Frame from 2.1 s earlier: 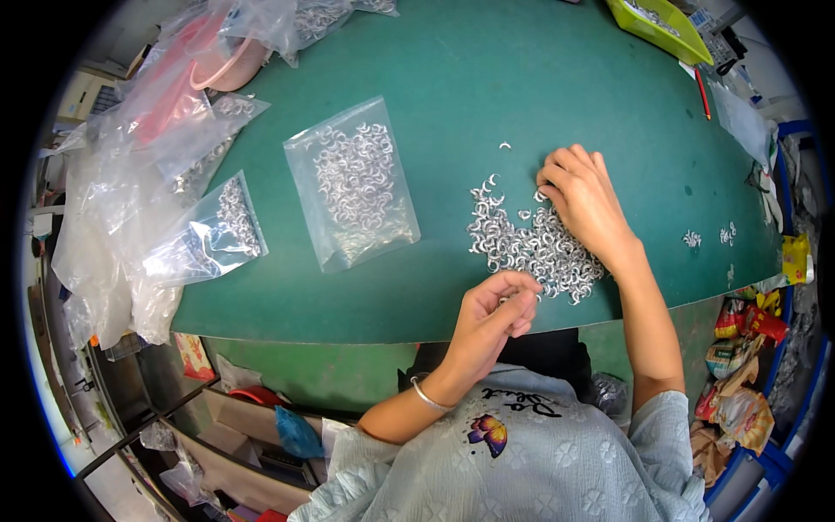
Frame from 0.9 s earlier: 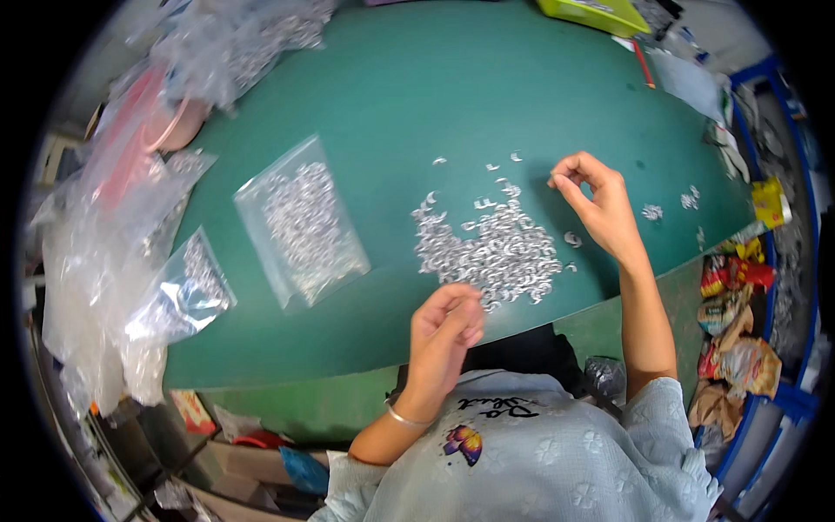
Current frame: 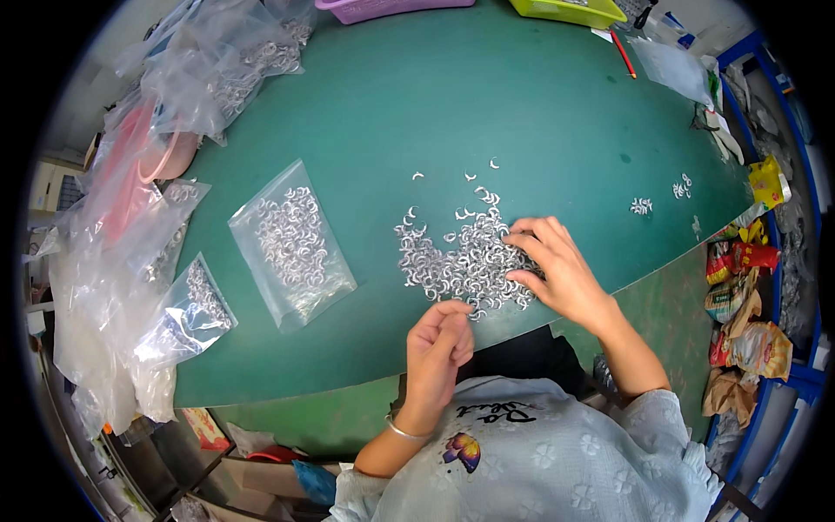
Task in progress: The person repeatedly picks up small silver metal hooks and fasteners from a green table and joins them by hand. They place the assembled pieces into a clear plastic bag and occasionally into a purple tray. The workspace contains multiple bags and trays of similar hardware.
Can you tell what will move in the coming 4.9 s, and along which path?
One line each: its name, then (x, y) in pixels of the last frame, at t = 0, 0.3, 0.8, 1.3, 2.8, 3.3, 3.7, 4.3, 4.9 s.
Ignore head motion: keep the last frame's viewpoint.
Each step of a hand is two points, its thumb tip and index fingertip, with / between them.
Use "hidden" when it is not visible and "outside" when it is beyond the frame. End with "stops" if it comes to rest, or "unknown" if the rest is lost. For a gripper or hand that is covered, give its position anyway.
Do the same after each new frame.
small silver metal hook: hidden (511, 265) (523, 273) (523, 287) hidden hidden hidden hidden hidden
small silver metal hook: hidden hidden hidden hidden (523, 255) (526, 251) (526, 277) (515, 302) (486, 317)
left hand: (462, 314)/(471, 310) (467, 313)/(477, 307) (504, 325)/(499, 305) (511, 317)/(502, 296) (490, 315)/(505, 309) (496, 317)/(510, 308) (504, 309)/(511, 293) (508, 314)/(505, 302) (481, 318)/(479, 319)
right hand: (514, 277)/(512, 243) (520, 272)/(517, 264) (529, 274)/(527, 262) (526, 289)/(529, 273) (524, 262)/(531, 253) (529, 253)/(534, 249) (531, 269)/(523, 271) (520, 305)/(514, 290) (542, 250)/(537, 235)

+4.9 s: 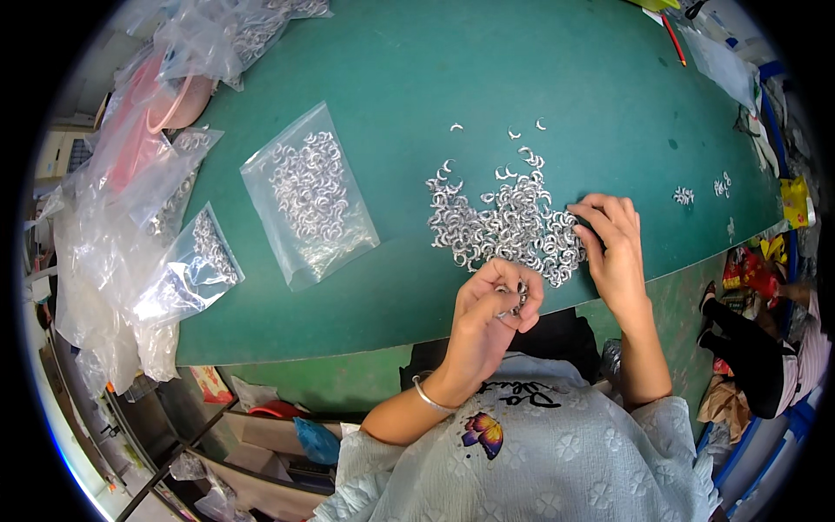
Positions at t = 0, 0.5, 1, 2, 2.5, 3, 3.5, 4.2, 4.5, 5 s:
handful of silver metal hooks: (513, 299) (514, 316) (502, 289) (510, 301) (509, 307) (509, 306) (491, 288) (489, 299) stops
small silver metal hook: hidden hidden (557, 232) (556, 287) (560, 293) (556, 291) hidden hidden hidden hidden
left hand: (516, 294)/(513, 293) (526, 281)/(537, 278) (527, 275)/(537, 263) (546, 299)/(545, 285) (549, 304)/(549, 291) (548, 301)/(548, 288) (520, 278)/(520, 267) (513, 292)/(516, 282) stops
right hand: (583, 227)/(580, 210) (550, 220)/(556, 212) (561, 236)/(565, 231) (566, 287)/(567, 279) (568, 293)/(570, 284) (567, 291)/(571, 283) outside outside outside outside

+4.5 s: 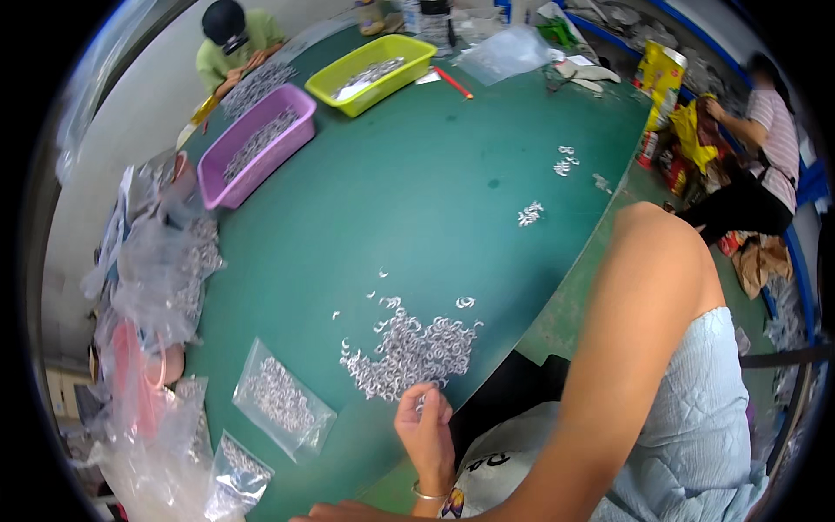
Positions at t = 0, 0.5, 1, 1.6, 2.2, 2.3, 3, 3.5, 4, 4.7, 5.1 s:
handful of silver metal hooks: (420, 406) (423, 407) hidden hidden (426, 398) (427, 398) (433, 402) (435, 406) (446, 411) (427, 401) (431, 392)
small silver metal hook: hidden hidden hidden hidden (437, 363) (443, 374) (452, 381) hidden hidden hidden hidden
small silver metal hook: hidden hidden hidden hidden hidden hidden hidden hidden (455, 333) (443, 338) (446, 360)
left hand: (432, 390)/(429, 384) (434, 393)/(433, 388) (432, 401)/(429, 397) (425, 391)/(427, 387) (445, 382)/(433, 371) (446, 383)/(434, 374) (447, 390)/(448, 384) (435, 393)/(438, 390) (434, 386)/(450, 377) (438, 381)/(439, 366) (449, 372)/(436, 359)
right hand: outside outside (403, 432)/(387, 430) (430, 354)/(423, 346) (446, 362)/(442, 358) (449, 371)/(445, 367) (455, 383)/(447, 375) (470, 355)/(462, 340) (460, 340)/(454, 327) (452, 340)/(446, 333) (457, 357)/(448, 350)

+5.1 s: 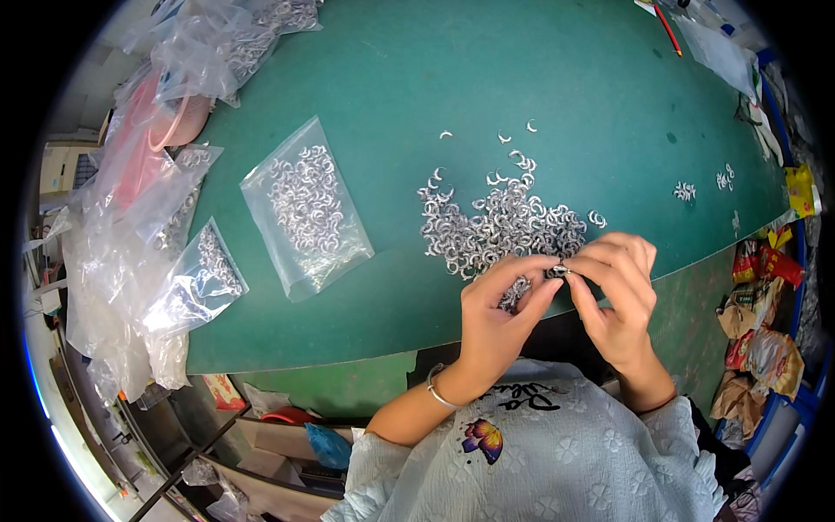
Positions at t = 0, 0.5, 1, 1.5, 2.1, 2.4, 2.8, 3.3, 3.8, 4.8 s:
handful of silver metal hooks: (514, 294) (502, 304) (513, 319) (514, 315) (515, 311) (516, 308) (525, 309) (530, 313) (543, 315) (534, 321)
small silver metal hook: (560, 270) (637, 220) (724, 182) hidden hidden hidden hidden hidden hidden hidden
small silver metal hook: hidden hidden hidden hidden (597, 223) (597, 238) (574, 291) (572, 309) hidden hidden
small silver metal hook: hidden hidden hidden hidden hidden hidden hidden hidden (582, 248) (584, 304)
left hand: (548, 285)/(547, 261) (535, 290)/(537, 272) (539, 307)/(545, 302) (529, 284)/(529, 266) unknown
right hand: (573, 274)/(577, 262) (645, 230)/(650, 228) (722, 189)/(729, 183) (570, 249)/(575, 233) (605, 226)/(610, 223) (601, 243)/(602, 234) (578, 294)/(582, 283) (574, 312)/(578, 300) (586, 256)/(597, 243) (582, 307)/(584, 296)

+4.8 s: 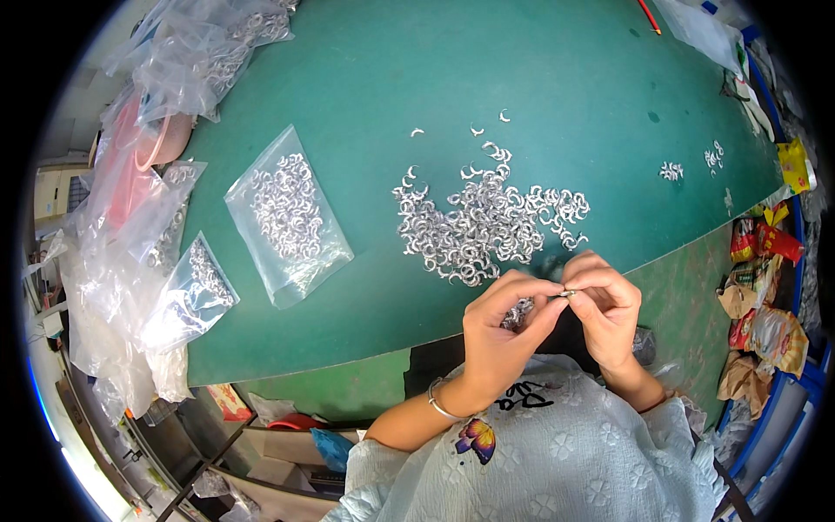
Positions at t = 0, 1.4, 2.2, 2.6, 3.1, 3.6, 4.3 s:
small silver metal hook: (583, 239) (583, 244) (565, 299) (570, 309) (571, 311) hidden hidden
small silver metal hook: hidden hidden hidden hidden hidden (575, 206) (565, 296)
left hand: (557, 302)/(557, 287) (529, 295)/(539, 286) (561, 308)/(558, 292) (560, 312)/(563, 300) (564, 320)/(562, 309) (539, 313)/(541, 307) (555, 308)/(553, 291)
right hand: (566, 297)/(567, 285) (592, 247)/(595, 239) (568, 301)/(566, 289) (572, 313)/(579, 300) (571, 315)/(575, 301) (580, 218)/(583, 198) (567, 300)/(568, 290)

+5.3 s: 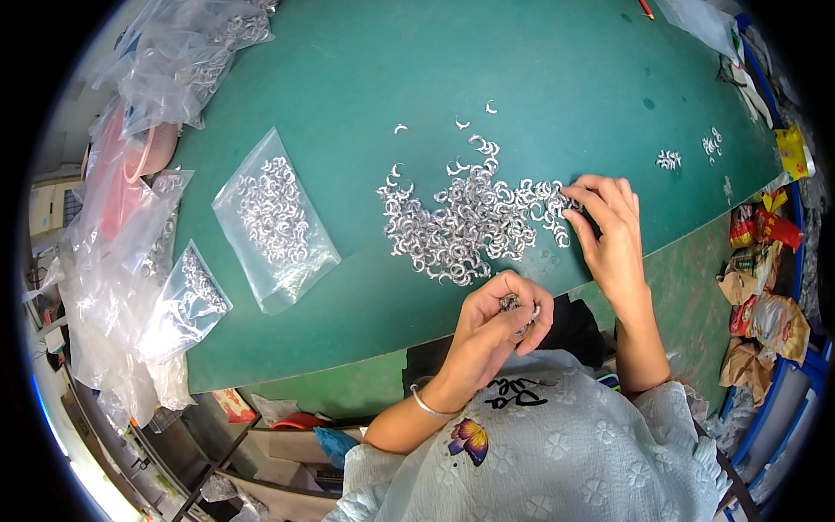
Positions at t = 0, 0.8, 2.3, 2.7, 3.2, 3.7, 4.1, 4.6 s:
handful of silver metal hooks: (518, 311) (464, 337) (438, 333) (420, 304) (427, 309) (425, 320) (426, 314) (417, 312)
pile of silver metal hooks: (466, 221) (467, 220) (478, 199) stops
small silver metal hook: hidden hidden (422, 207) (454, 242) (468, 289) (465, 297) (462, 300) hidden
left hand: (528, 307)/(522, 312) (490, 327)/(506, 329) (460, 317)/(481, 312) (437, 286)/(448, 269) (451, 295)/(459, 282) (459, 307)/(457, 293) (449, 307)/(458, 300) (434, 302)/(451, 290)
right hand: (573, 211)/(576, 196) (484, 270)/(470, 247) (436, 210)/(434, 200) (463, 242)/(456, 235) (465, 295)/(460, 276) (466, 308)/(466, 288) (474, 279)/(473, 268) (462, 224)/(455, 212)

